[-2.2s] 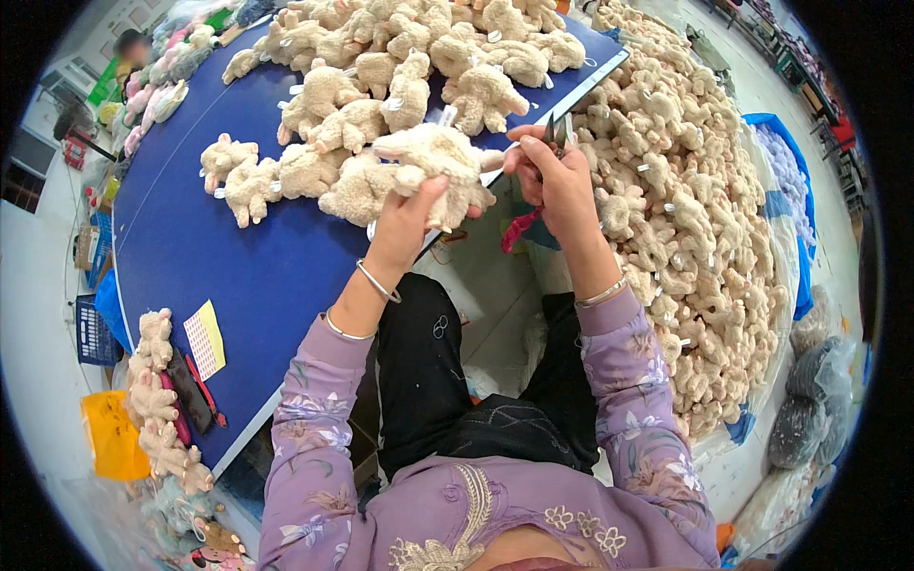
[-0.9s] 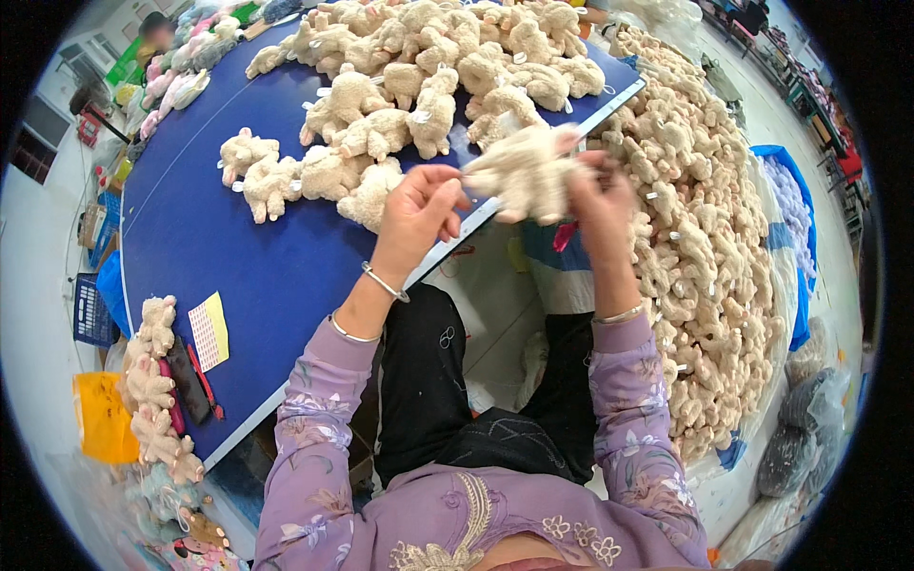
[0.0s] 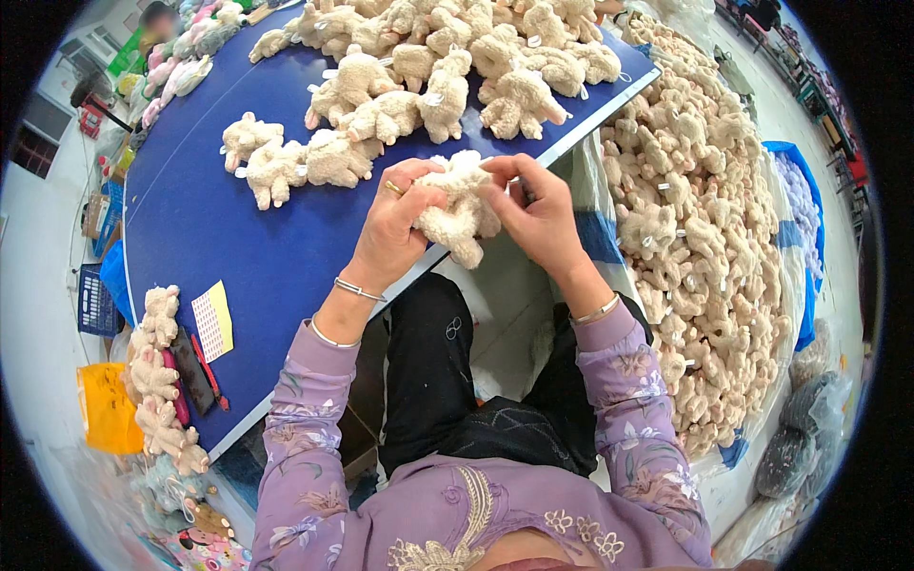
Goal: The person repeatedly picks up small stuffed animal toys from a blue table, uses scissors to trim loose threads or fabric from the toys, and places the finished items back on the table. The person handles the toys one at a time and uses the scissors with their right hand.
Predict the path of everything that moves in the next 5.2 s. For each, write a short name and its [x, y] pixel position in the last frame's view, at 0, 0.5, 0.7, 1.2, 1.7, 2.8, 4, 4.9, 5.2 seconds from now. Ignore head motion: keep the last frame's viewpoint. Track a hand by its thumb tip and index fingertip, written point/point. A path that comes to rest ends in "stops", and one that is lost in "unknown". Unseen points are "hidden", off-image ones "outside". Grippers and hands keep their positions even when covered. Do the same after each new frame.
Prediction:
small dark thread snips: [523, 190] [535, 184] [505, 200] [524, 183] [493, 195] [491, 196] hidden [517, 189] [549, 170]
cream plush bunny: [457, 207] [459, 209] [454, 213] [462, 221] [456, 211] hidden [472, 225] [444, 210] [461, 225]
left hand: [440, 214]/[441, 204] [449, 218]/[443, 205] [449, 218]/[442, 207] [457, 225]/[449, 211] [447, 216]/[436, 202] unknown
right hand: [486, 191]/[489, 176] [501, 185]/[502, 182] [478, 202]/[480, 193] [497, 191]/[495, 204] [499, 202]/[503, 213] [490, 207]/[500, 213] [536, 162]/[529, 187] [497, 189]/[498, 197] [517, 175]/[513, 171]

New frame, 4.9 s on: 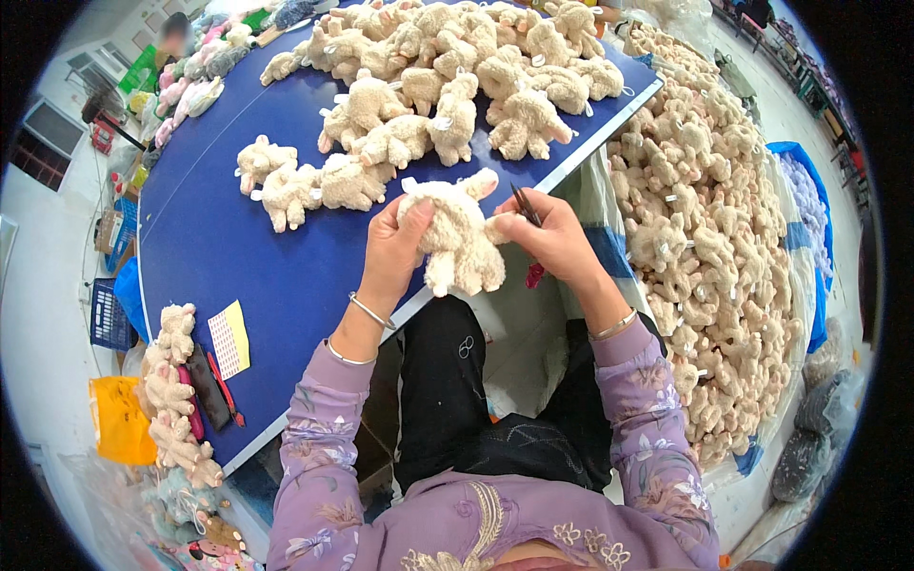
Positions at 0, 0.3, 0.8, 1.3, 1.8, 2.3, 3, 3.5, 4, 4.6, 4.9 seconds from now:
small dark thread snips: [526, 208] [556, 188] [572, 174] [574, 176] [550, 215] [540, 217] [517, 208] [523, 212] [565, 187] [516, 212] [526, 208]
cream plush bunny: [456, 231] [471, 245] [474, 251] [471, 250] [467, 247] [466, 248] [461, 194] [477, 195] [805, 211] hidden hidden
cream plush bunny: [354, 181] [354, 181] [354, 181] [354, 181] [354, 181] [354, 181] [354, 181] [354, 181] [366, 184] [449, 222] [451, 212]
left hand: [429, 202]/[441, 196] [460, 233]/[467, 218] [455, 230]/[466, 220] [451, 232]/[464, 221] [452, 228]/[463, 221] [442, 219]/[458, 212] [416, 190]/[422, 182] [432, 200]/[429, 202] [375, 194]/[359, 170] [409, 190]/[436, 186] [434, 230]/[418, 154]
right hand: [506, 209]/[507, 217] [524, 195]/[520, 191] [544, 180]/[543, 188] [543, 182]/[540, 189] [515, 220]/[516, 210] [513, 214]/[517, 214] [489, 220]/[486, 214] [499, 221]/[494, 207] [538, 192]/[530, 185] [482, 226]/[488, 213] [486, 219]/[495, 209]

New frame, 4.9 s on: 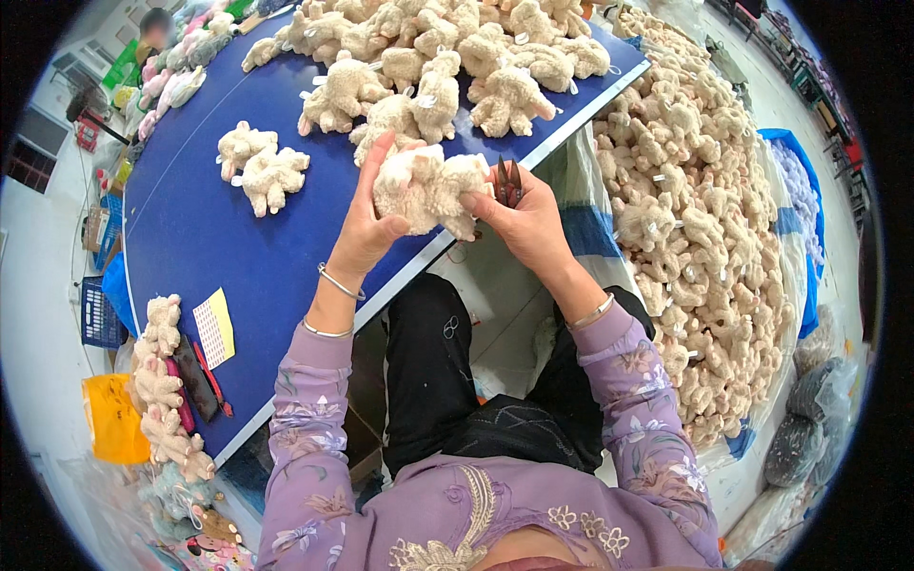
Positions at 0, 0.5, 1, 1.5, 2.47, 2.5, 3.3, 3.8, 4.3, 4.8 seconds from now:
small dark thread snips: [507, 186] [466, 243] [497, 191] [503, 190] [515, 186] [515, 187] [511, 195] [508, 176] [508, 194] [747, 169]
cream plush bunny: [428, 190] [420, 192] [428, 196] [494, 160] hidden hidden hidden hidden hidden hidden
cream plush bunny: [273, 177] [273, 177] [273, 177] [273, 177] [448, 176] [448, 178] [412, 193] [414, 172] [432, 174] [813, 82]
left hand: [411, 209]/[396, 134] [404, 179]/[405, 166] [410, 181]/[412, 165] [372, 160]/[367, 151] [424, 186]/[396, 151] [422, 184]/[403, 152] [396, 169]/[404, 160] [402, 180]/[393, 145] [422, 186]/[437, 164] [421, 181]/[440, 168]
right hand: [466, 197]/[475, 187] [451, 242]/[451, 221] [467, 203]/[472, 186] [549, 158]/[541, 144] [476, 195]/[473, 188] [474, 199]/[472, 190] [468, 205]/[467, 196] [482, 185]/[475, 181] [477, 201]/[480, 182] [764, 142]/[745, 120]

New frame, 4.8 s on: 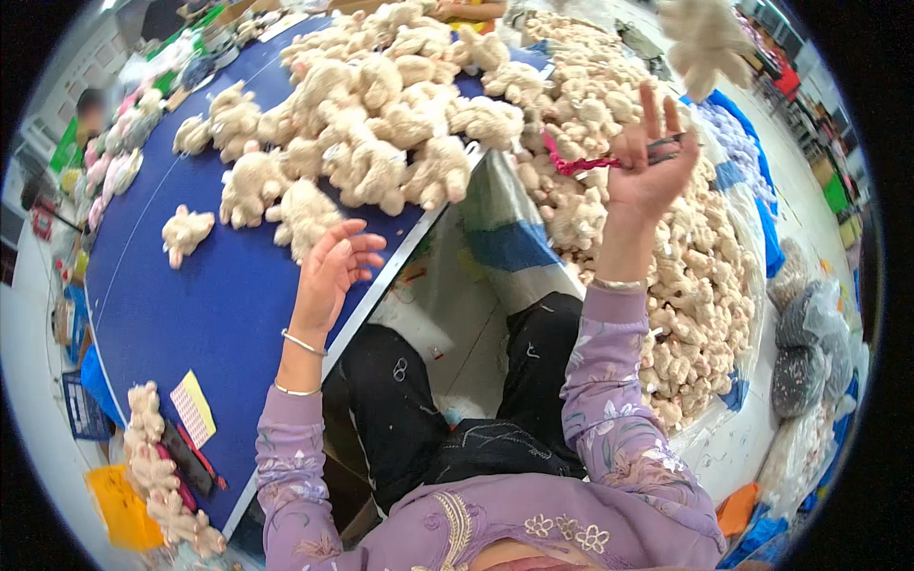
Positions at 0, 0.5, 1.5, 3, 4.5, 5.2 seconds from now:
small dark thread snips: [660, 148] [607, 155] [508, 175] [504, 210] [515, 191] hidden
cream plush bunny: [488, 121] [489, 117] [468, 207] [473, 198] [478, 218] [630, 117]
left hand: [345, 242]/[362, 224] [464, 186]/[452, 163] [445, 202]/[446, 197] [451, 210]/[445, 205] [454, 209]/[448, 198] [422, 179]/[438, 193]
right hand: [673, 117]/[649, 101] [491, 130]/[502, 117] [486, 195]/[490, 207] [495, 218]/[500, 217] [492, 211]/[484, 206] [641, 132]/[610, 124]

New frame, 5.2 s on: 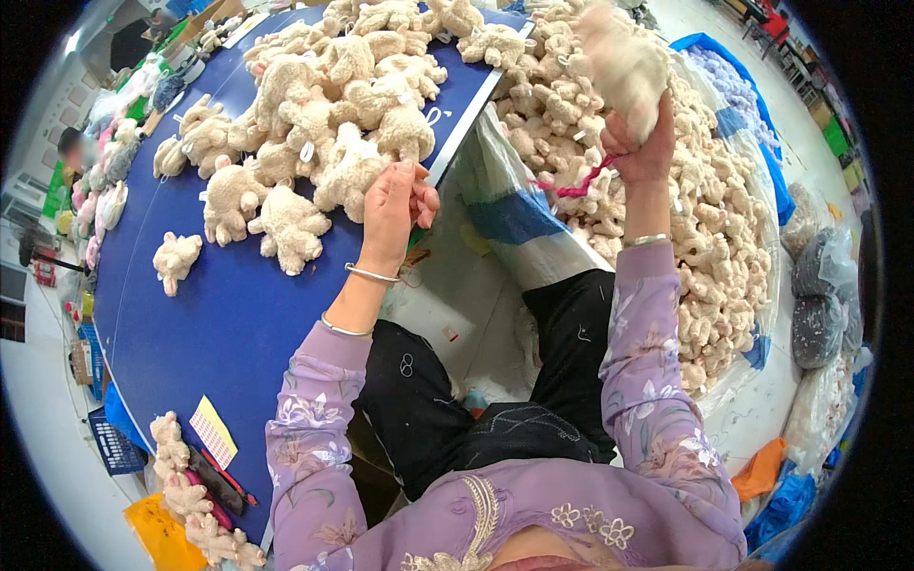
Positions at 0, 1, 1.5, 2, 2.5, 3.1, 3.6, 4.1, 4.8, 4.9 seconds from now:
small dark thread snips: hidden [501, 147] [537, 146] hidden hidden [527, 102] [513, 135] [530, 110] [496, 123] [521, 126]
cream plush bunny: [493, 44] [499, 205] [473, 186] [494, 194] hidden hidden hidden hidden hidden hidden
cream plush bunny: [404, 133] [404, 133] [404, 133] [404, 133] [404, 133] [479, 138] [462, 180] [462, 186] [467, 192] [479, 177]
left hand: [403, 165]/[423, 176] [484, 232]/[465, 173] [482, 218]/[481, 190] [495, 231]/[497, 205] [510, 260]/[507, 251] [443, 187]/[434, 181] [478, 210]/[465, 185] [451, 190]/[452, 175] [430, 176]/[457, 185] [440, 180]/[470, 192]
right hand: [638, 84]/[603, 78] [498, 169]/[510, 169] [526, 117]/[509, 138] [516, 142]/[510, 154] [432, 144]/[450, 106] [501, 124]/[496, 120] [491, 141]/[500, 169] [505, 123]/[508, 140] [487, 154]/[481, 147] [499, 138]/[494, 135]

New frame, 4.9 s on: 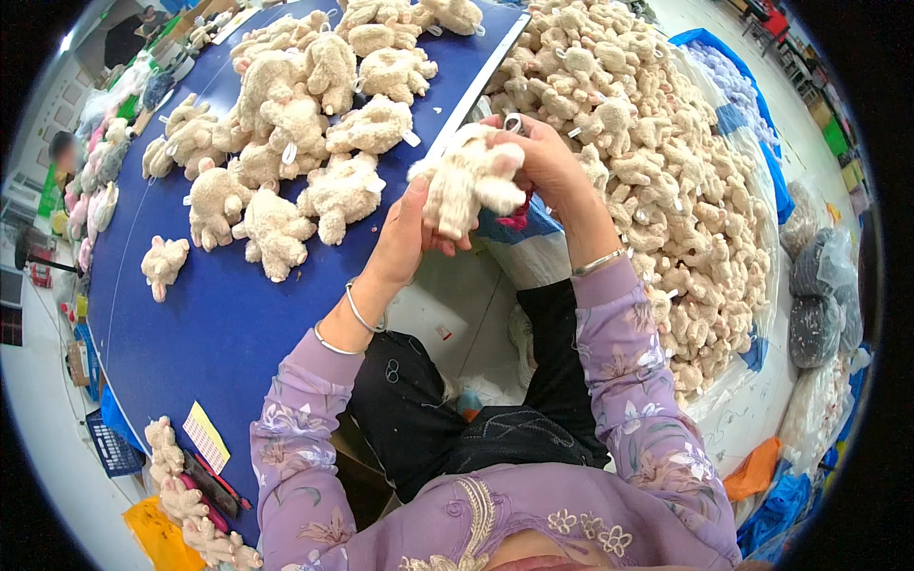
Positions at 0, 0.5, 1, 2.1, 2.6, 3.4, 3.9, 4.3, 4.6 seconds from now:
small dark thread snips: [511, 123] [503, 131] [525, 106] [509, 124] [521, 133] [610, 118] [469, 145] [463, 164] [461, 174]
cream plush bunny: [467, 177] [461, 192] [446, 178] [414, 161] [483, 177] [730, 89] hidden hidden hidden
cream plush bunny: [343, 194] [343, 194] [343, 194] [343, 194] [343, 194] [343, 194] [378, 208] [365, 200] [360, 203]
left hand: [426, 180]/[458, 192] [472, 214]/[466, 193] [436, 187]/[446, 173] [409, 175]/[416, 158] [417, 174]/[436, 183] [425, 182]/[416, 170] [356, 195]/[365, 173] [328, 194]/[350, 174] [331, 192]/[355, 175]
right hand: [488, 135]/[484, 131] [484, 136]/[483, 146] [505, 126]/[504, 143] [490, 138]/[482, 148] [493, 148]/[496, 147] [629, 91]/[586, 81] [453, 154]/[442, 172] [443, 182]/[426, 175] [430, 197]/[421, 178]

